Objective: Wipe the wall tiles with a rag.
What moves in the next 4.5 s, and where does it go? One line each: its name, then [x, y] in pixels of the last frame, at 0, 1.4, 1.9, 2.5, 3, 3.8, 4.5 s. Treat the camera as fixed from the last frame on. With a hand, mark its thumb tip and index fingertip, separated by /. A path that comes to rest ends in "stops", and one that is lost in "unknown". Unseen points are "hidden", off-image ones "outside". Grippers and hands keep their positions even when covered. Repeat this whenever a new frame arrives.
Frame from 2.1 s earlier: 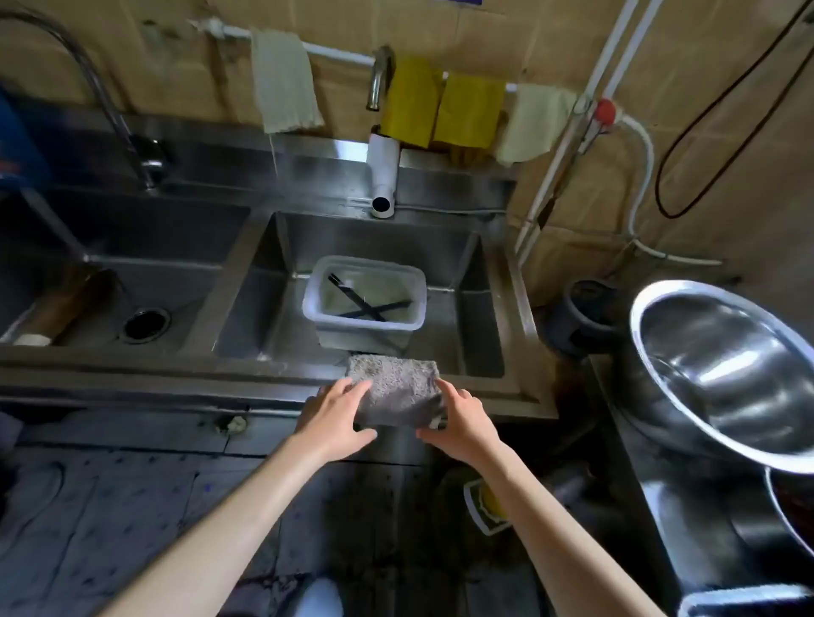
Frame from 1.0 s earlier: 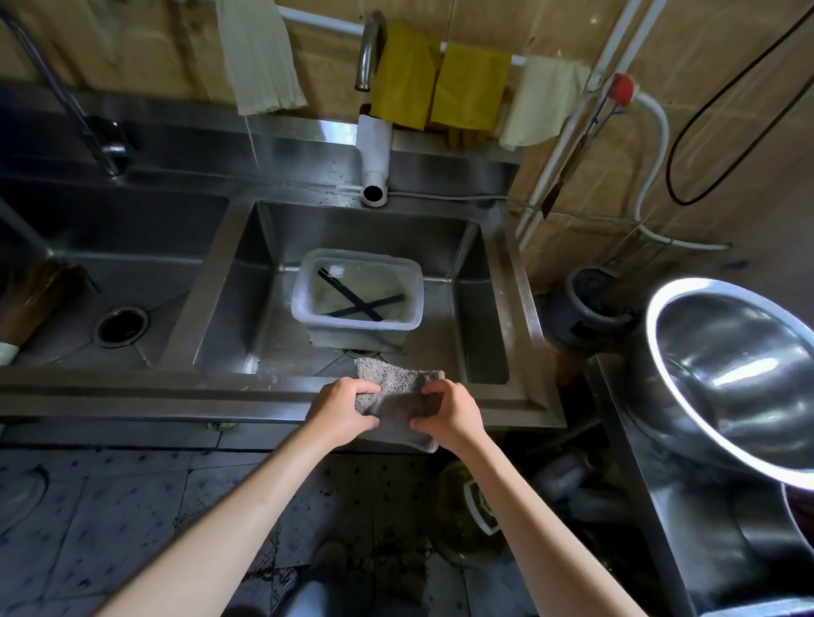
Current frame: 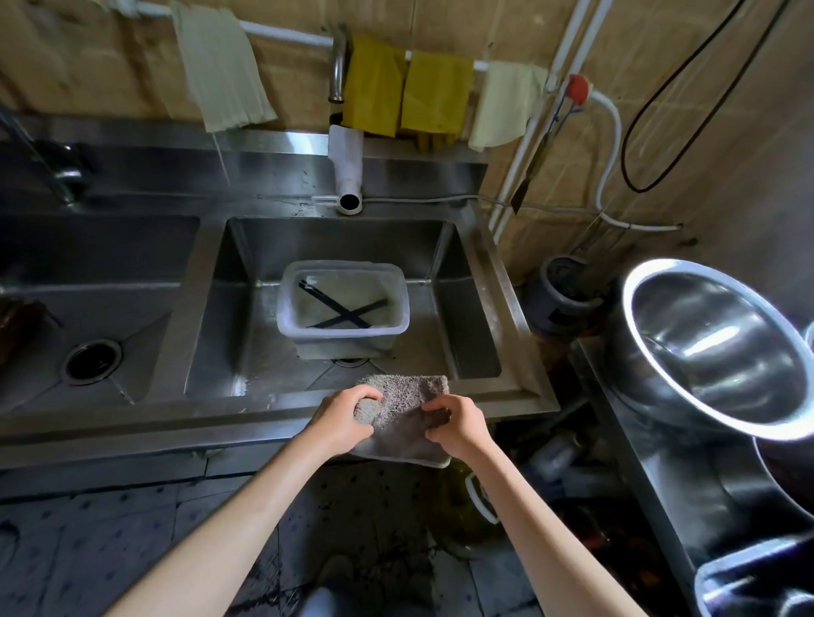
gray folded rag: [402, 419] [433, 410] [508, 474] outside outside outside outside
left hand: [366, 424]/[382, 395] [401, 420]/[413, 383] [468, 472]/[488, 437] [571, 598]/[608, 566] outside outside outside
right hand: [433, 433]/[423, 406] [462, 438]/[460, 390] [535, 519]/[543, 464] outside outside outside unknown

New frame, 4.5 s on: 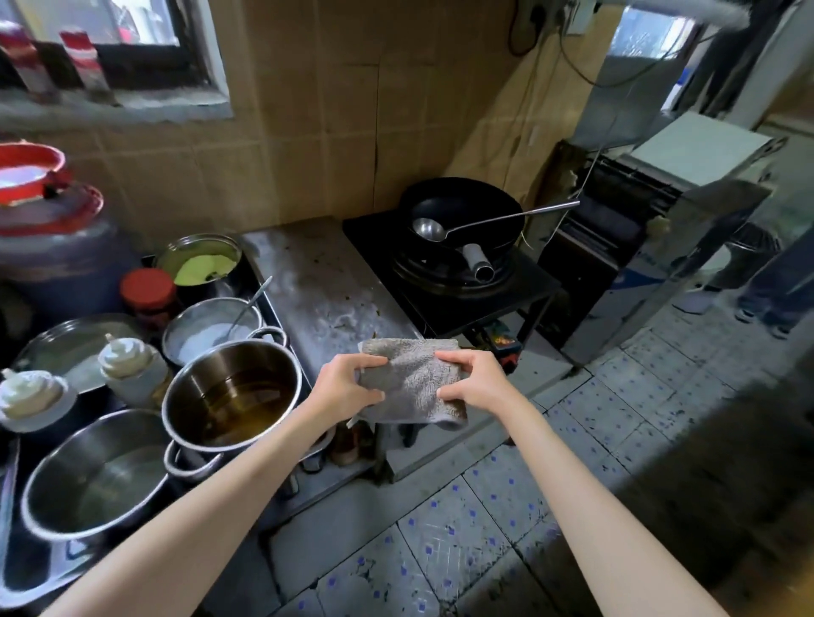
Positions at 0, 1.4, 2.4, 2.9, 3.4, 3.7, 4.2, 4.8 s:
gray folded rag: [410, 380] [378, 250] [375, 224] [378, 200] [349, 165] [346, 145] [337, 78] [331, 70]
left hand: [382, 393]/[386, 358] [364, 264]/[352, 241] [364, 235]/[354, 210] [366, 205]/[354, 186] [338, 173]/[326, 151] [332, 153]/[322, 131] [324, 86]/[319, 63] [321, 67]/[313, 45]
right hand: [438, 397]/[434, 354] [402, 252]/[383, 227] [393, 224]/[376, 201] [394, 198]/[376, 173] [365, 170]/[352, 142] [362, 149]/[351, 117] [360, 82]/[348, 45] [349, 79]/[343, 39]

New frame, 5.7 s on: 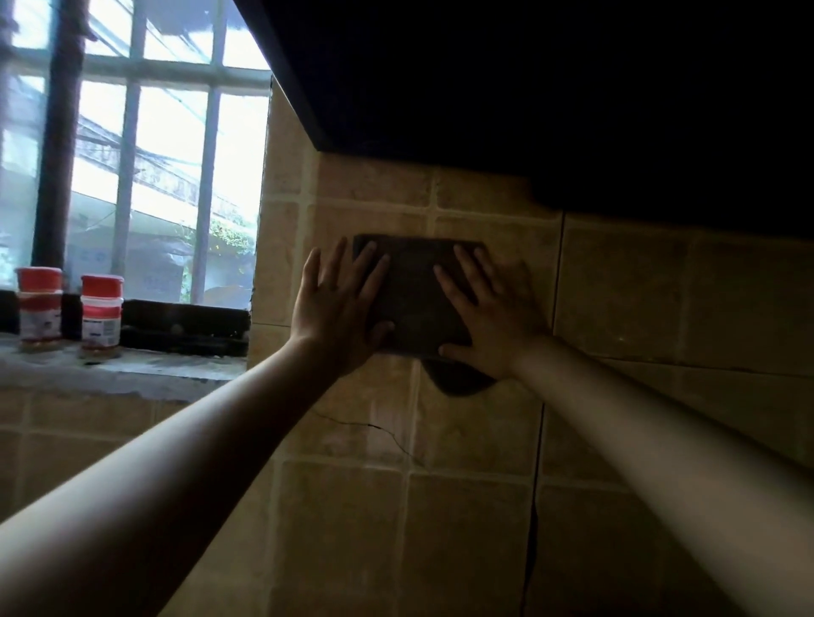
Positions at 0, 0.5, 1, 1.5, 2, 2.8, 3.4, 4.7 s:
gray folded rag: [416, 300] [390, 332] [353, 425] [362, 360] [394, 300] [501, 323] [459, 405] [349, 493]
left hand: [397, 313]/[388, 241] [363, 363]/[349, 293] [318, 475]/[306, 391] [330, 404]/[317, 321] [379, 326]/[360, 243] [480, 346]/[474, 264] [436, 428]/[431, 347] [317, 524]/[306, 450]
right hand: [435, 345]/[437, 259] [406, 364]/[414, 288] [380, 480]/[385, 392] [388, 392]/[379, 315] [427, 330]/[418, 249] [518, 366]/[534, 282] [475, 448]/[490, 367] [371, 550]/[376, 463]

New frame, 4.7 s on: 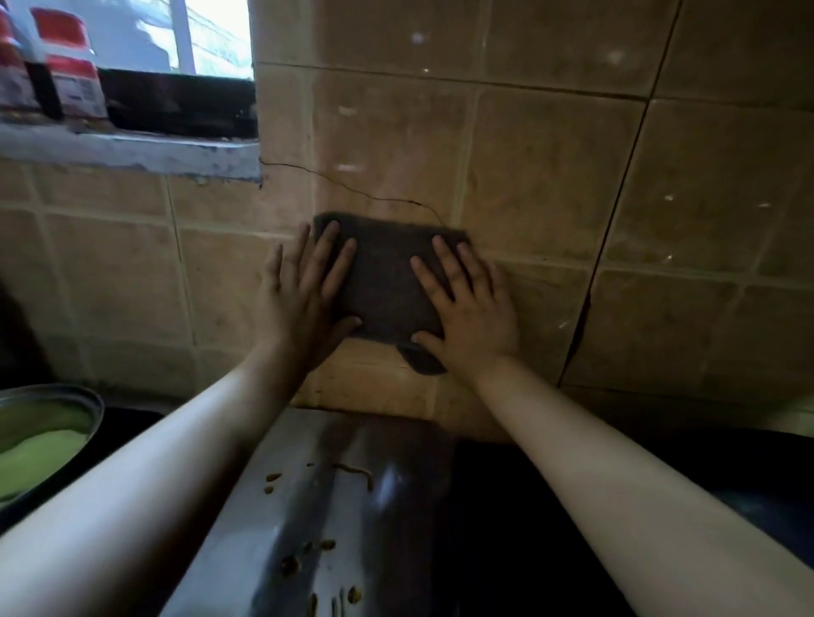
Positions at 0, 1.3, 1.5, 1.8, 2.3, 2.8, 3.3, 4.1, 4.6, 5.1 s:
gray folded rag: [387, 282] [430, 339] [459, 329] [503, 322] [542, 322] [545, 317] [562, 326] [628, 332] [651, 292] [698, 212]
left hand: [355, 312]/[338, 238] [400, 366]/[386, 296] [424, 360]/[420, 286] [464, 353]/[464, 277] [498, 354]/[500, 275] [502, 353]/[506, 270] [518, 357]/[523, 273] [584, 382]/[591, 279] [607, 338]/[622, 225] [660, 252]/[685, 129]
right hand: [411, 335]/[416, 249] [460, 385]/[465, 314] [493, 385]/[502, 298] [537, 378]/[552, 288] [563, 377]/[595, 280] [546, 368]/[580, 271] [579, 371]/[608, 274] [652, 405]/[679, 293] [665, 360]/[706, 249] [712, 259]/[771, 132]

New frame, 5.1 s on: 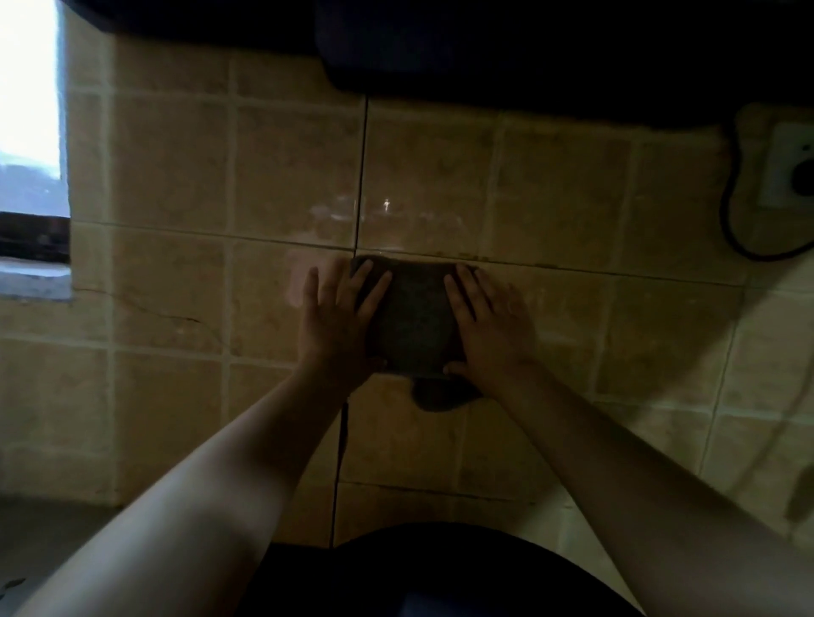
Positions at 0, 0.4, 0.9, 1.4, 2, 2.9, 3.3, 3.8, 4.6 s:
gray folded rag: [415, 322] [418, 274] [429, 227] [459, 207] [513, 206] [534, 253] [507, 295] [469, 337] [417, 405]
left hand: [397, 352]/[387, 262] [398, 305]/[391, 210] [408, 261]/[400, 162] [439, 243]/[424, 143] [486, 241]/[481, 138] [509, 288]/[512, 191] [485, 331]/[482, 236] [444, 378]/[432, 294] [386, 442]/[378, 365]
right hand: [439, 359]/[450, 265] [443, 313]/[456, 214] [457, 268]/[470, 161] [492, 243]/[499, 135] [543, 246]/[560, 136] [552, 299]/[587, 196] [526, 340]/[555, 239] [488, 379]/[519, 287] [451, 473]/[456, 363]

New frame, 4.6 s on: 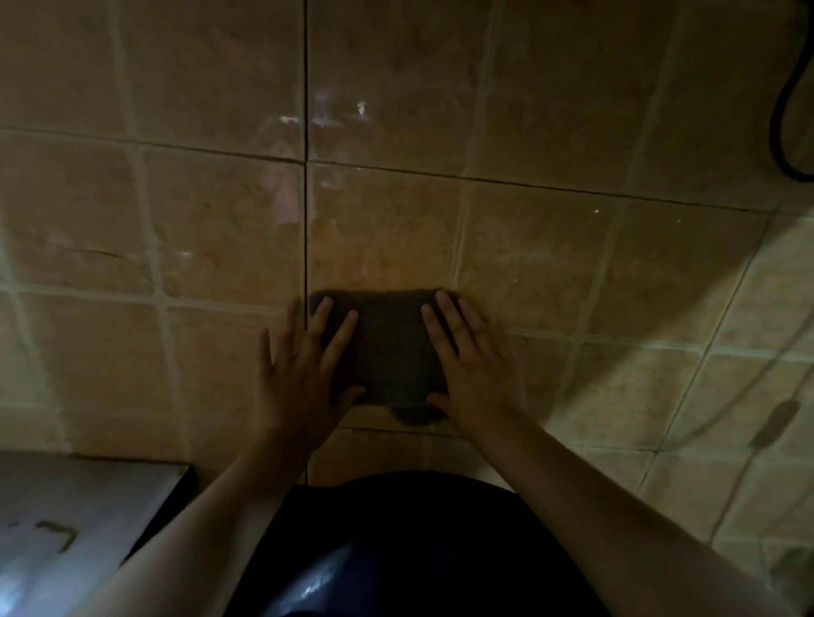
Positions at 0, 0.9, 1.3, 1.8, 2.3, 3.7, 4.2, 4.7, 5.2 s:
gray folded rag: [389, 351] [487, 365] [509, 367] [508, 366] [545, 374] [633, 258] [661, 250] [743, 266] [772, 277]
left hand: [357, 389]/[344, 309] [451, 406]/[451, 316] [479, 398]/[485, 316] [483, 399]/[490, 323] [507, 403]/[519, 323] [595, 289]/[614, 180] [626, 274]/[654, 158] [710, 290]/[746, 180] [722, 321]/[748, 211]
right hand: [426, 419]/[433, 306] [513, 410]/[539, 322] [531, 404]/[566, 323] [514, 401]/[571, 323] [566, 411]/[597, 323] [645, 303]/[704, 189] [665, 296]/[733, 182] [745, 309]/outside [778, 323]/outside

